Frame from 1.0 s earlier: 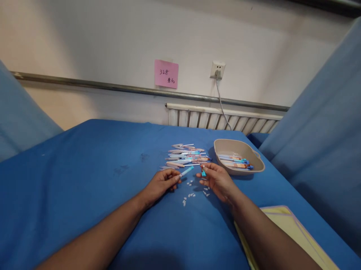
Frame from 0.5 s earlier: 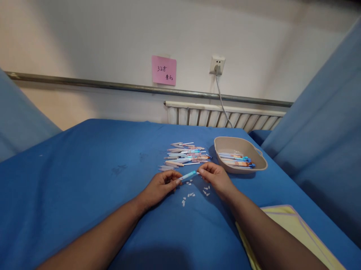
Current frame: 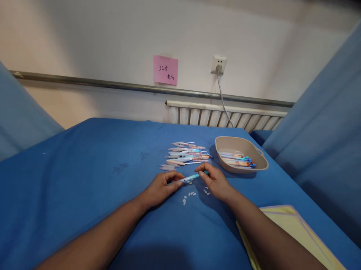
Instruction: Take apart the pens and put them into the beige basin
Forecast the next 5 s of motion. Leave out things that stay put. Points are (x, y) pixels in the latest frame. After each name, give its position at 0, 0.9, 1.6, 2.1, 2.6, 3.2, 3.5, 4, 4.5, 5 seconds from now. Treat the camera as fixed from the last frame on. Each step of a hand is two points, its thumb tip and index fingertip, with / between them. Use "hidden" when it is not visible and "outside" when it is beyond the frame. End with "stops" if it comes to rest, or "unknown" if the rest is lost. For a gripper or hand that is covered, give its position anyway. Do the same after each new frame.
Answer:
light blue pen: (190, 178) (193, 179) (192, 179) (195, 174) (235, 139) (241, 151) (243, 153) hidden hidden hidden
small blue pen topper: (205, 173) (205, 174) (199, 174) (205, 166) (247, 131) (249, 152) (251, 154) hidden hidden hidden
white pen refill: (192, 163) (192, 163) (192, 163) (192, 163) (192, 163) (192, 163) (192, 163) (192, 163) (188, 167) (190, 171)
left hand: (184, 183)/(186, 182) (187, 184)/(189, 186) (188, 184)/(188, 189) (190, 181)/(189, 184) (231, 147)/(228, 149) (236, 154)/(235, 153) (236, 155)/(236, 154) (177, 150)/(175, 150) (166, 166)/(168, 166) (170, 172)/(170, 171)
right hand: (200, 173)/(196, 172) (213, 161)/(198, 158) (203, 167)/(193, 161) (214, 160)/(199, 156) (188, 176)/(183, 177) (189, 184)/(182, 179) (188, 184)/(180, 177) (198, 171)/(194, 171) (196, 170)/(191, 165) (200, 172)/(196, 171)

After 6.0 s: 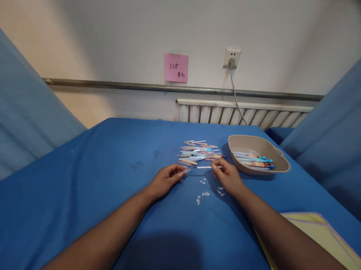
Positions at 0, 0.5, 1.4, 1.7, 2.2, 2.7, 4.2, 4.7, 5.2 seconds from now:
pale pink pen grip section: (184, 173) (183, 175) (188, 184) (193, 188) (172, 162) (179, 165) (181, 177) (184, 182) (184, 182)
white pen refill: (206, 167) (203, 173) (199, 182) (199, 185) (173, 154) (181, 158) (191, 174) (193, 181) hidden
pink patterned pen barrel: hidden hidden (214, 159) (214, 159) (214, 159) (212, 162) (212, 171) (207, 179) (204, 182)
left hand: (186, 174)/(187, 173) (187, 177)/(188, 174) (194, 187)/(198, 183) (198, 192)/(200, 194) (179, 164)/(177, 160) (184, 169)/(182, 165) (187, 179)/(191, 176) (192, 184)/(195, 183) (193, 186)/(197, 184)
right hand: (213, 166)/(213, 170) (209, 171)/(208, 175) (199, 184)/(196, 172) (196, 196)/(194, 169) (214, 169)/(210, 166) (216, 168)/(212, 161) (210, 170)/(209, 172) (204, 179)/(203, 179) (203, 182)/(203, 184)

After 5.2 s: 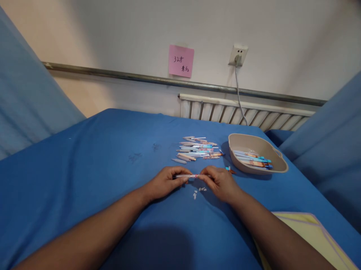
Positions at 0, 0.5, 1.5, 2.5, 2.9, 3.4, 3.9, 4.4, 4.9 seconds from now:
pale pink pen grip section: (182, 176) (181, 176) (184, 175) (182, 175) (182, 176) (185, 175) (205, 137) hidden hidden
pink patterned pen barrel: (202, 176) (201, 176) (198, 174) (201, 175) (199, 177) (199, 174) (224, 132) hidden hidden
left hand: (191, 180)/(195, 179) (190, 178)/(193, 178) (190, 176)/(193, 175) (190, 177)/(193, 177) (190, 178)/(192, 180) (191, 176)/(193, 178) (210, 141)/(206, 139) (250, 149)/(249, 148) (212, 137)/(210, 135)
right hand: (200, 177)/(201, 179) (200, 177)/(201, 179) (196, 176)/(197, 175) (197, 178)/(197, 175) (197, 178)/(199, 181) (195, 176)/(196, 177) (206, 158)/(202, 163) (199, 174)/(190, 168) (200, 172)/(198, 171)

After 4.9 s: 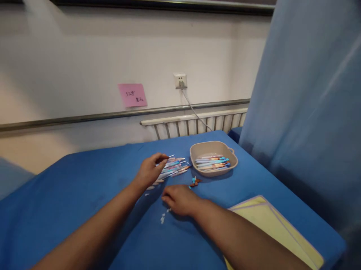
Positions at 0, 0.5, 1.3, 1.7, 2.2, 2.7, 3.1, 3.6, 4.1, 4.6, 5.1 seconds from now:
grey pen grip section: (150, 187) (150, 187) (159, 194) (151, 187) (150, 186) (152, 189) (149, 185) (146, 185) (146, 185) (148, 188) (152, 190)
bunch of small blue and brown pen toppers: (195, 181) (195, 181) (189, 188) (184, 193) (183, 194) (178, 200) (177, 203) stops
left hand: (168, 161)/(169, 159) (142, 194)/(146, 191) (155, 197)/(158, 190) (149, 188)/(153, 186) (149, 188)/(151, 187) (151, 191)/(156, 189) (148, 188)/(150, 186) (146, 186)/(148, 184) (145, 187)/(148, 185) (146, 189)/(150, 189) (149, 191)/(155, 190)
right hand: (164, 199)/(163, 199) (174, 187)/(174, 190) (193, 188)/(193, 186) (191, 184)/(191, 184) (185, 189)/(183, 186) (180, 193)/(174, 190) (179, 187)/(179, 188) (171, 182)/(171, 181) (176, 185)/(174, 185) (171, 183)/(174, 186) (174, 179)/(176, 179)

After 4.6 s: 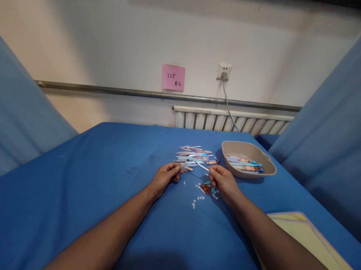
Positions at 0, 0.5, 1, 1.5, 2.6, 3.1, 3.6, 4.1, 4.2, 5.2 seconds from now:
grey pen grip section: (179, 167) (183, 170) (185, 172) (186, 172) (189, 177) (193, 186) (182, 178) (192, 162) (193, 162) (195, 166)
white pen refill: (204, 167) (207, 168) (208, 168) (204, 171) (199, 178) (201, 183) (200, 175) (209, 162) (209, 161) (215, 160)
left hand: (182, 167)/(183, 168) (186, 170)/(188, 170) (188, 173)/(191, 171) (190, 175)/(192, 171) (194, 181)/(193, 177) (197, 190)/(199, 190) (186, 179)/(188, 181) (194, 169)/(194, 169) (194, 168)/(194, 168) (196, 168)/(199, 165)
right hand: (209, 168)/(208, 171) (214, 165)/(212, 165) (214, 164)/(213, 167) (210, 169)/(208, 171) (201, 177)/(198, 187) (198, 182)/(201, 193) (205, 172)/(207, 180) (215, 161)/(214, 167) (215, 161)/(214, 166) (219, 160)/(217, 165)

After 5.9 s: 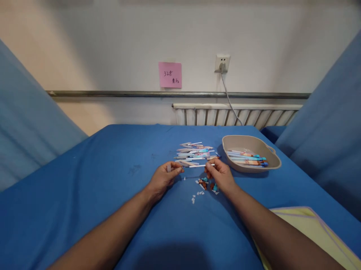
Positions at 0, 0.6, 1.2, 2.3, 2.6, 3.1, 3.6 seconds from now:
grey pen grip section: (176, 168) (176, 169) (177, 174) (178, 172) (182, 178) (188, 188) (184, 176)
white pen refill: (200, 166) (199, 167) (194, 176) (197, 175) (196, 176) (196, 184) (192, 169)
left hand: (185, 167)/(182, 167) (184, 169)/(183, 170) (186, 174)/(184, 174) (181, 174)/(188, 172) (183, 179)/(189, 174) (197, 190)/(202, 193) (190, 174)/(194, 177)
right hand: (206, 164)/(207, 169) (205, 165)/(207, 171) (196, 178)/(197, 182) (198, 177)/(198, 180) (198, 178)/(195, 180) (192, 187)/(187, 172) (214, 165)/(213, 167)

